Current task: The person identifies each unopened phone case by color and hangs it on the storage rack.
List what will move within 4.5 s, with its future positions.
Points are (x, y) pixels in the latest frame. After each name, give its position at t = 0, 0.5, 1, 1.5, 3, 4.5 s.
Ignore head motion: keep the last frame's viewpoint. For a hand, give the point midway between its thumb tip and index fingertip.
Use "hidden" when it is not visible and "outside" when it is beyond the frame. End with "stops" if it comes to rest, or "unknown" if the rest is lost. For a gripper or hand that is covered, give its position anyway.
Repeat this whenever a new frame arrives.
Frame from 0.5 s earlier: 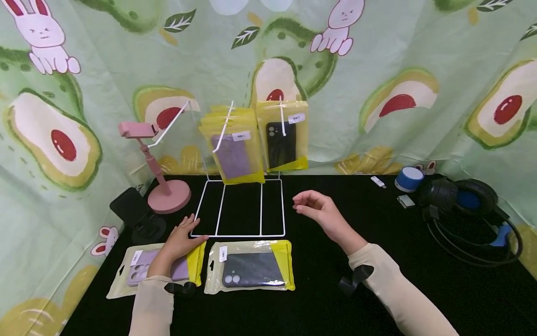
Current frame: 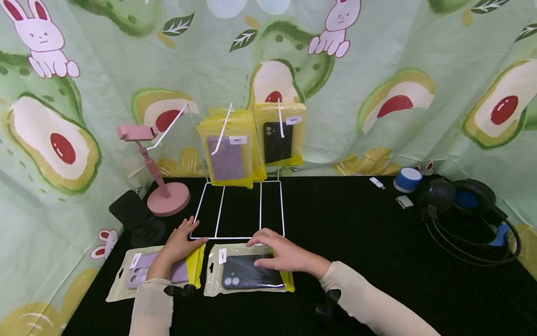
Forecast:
black phone case in yellow pouch: (249, 269) (249, 269) (249, 268) (256, 269) (299, 170) (280, 139)
right hand: (254, 251) (254, 260) (251, 258) (261, 253) (315, 165) (307, 190)

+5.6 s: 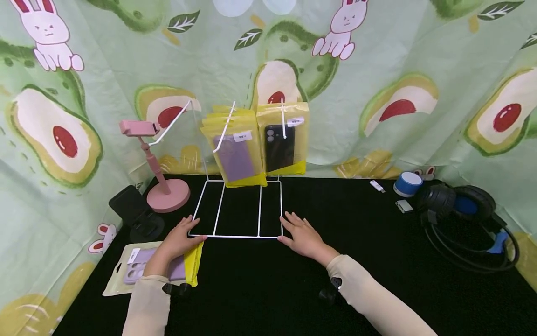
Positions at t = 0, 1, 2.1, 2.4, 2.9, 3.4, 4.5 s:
purple phone case in yellow pouch: (153, 266) (157, 263) (166, 251) (194, 238) (210, 205) (216, 199) hidden
left hand: (206, 226) (136, 269) (172, 248) (195, 240) (200, 212) (205, 203) unknown

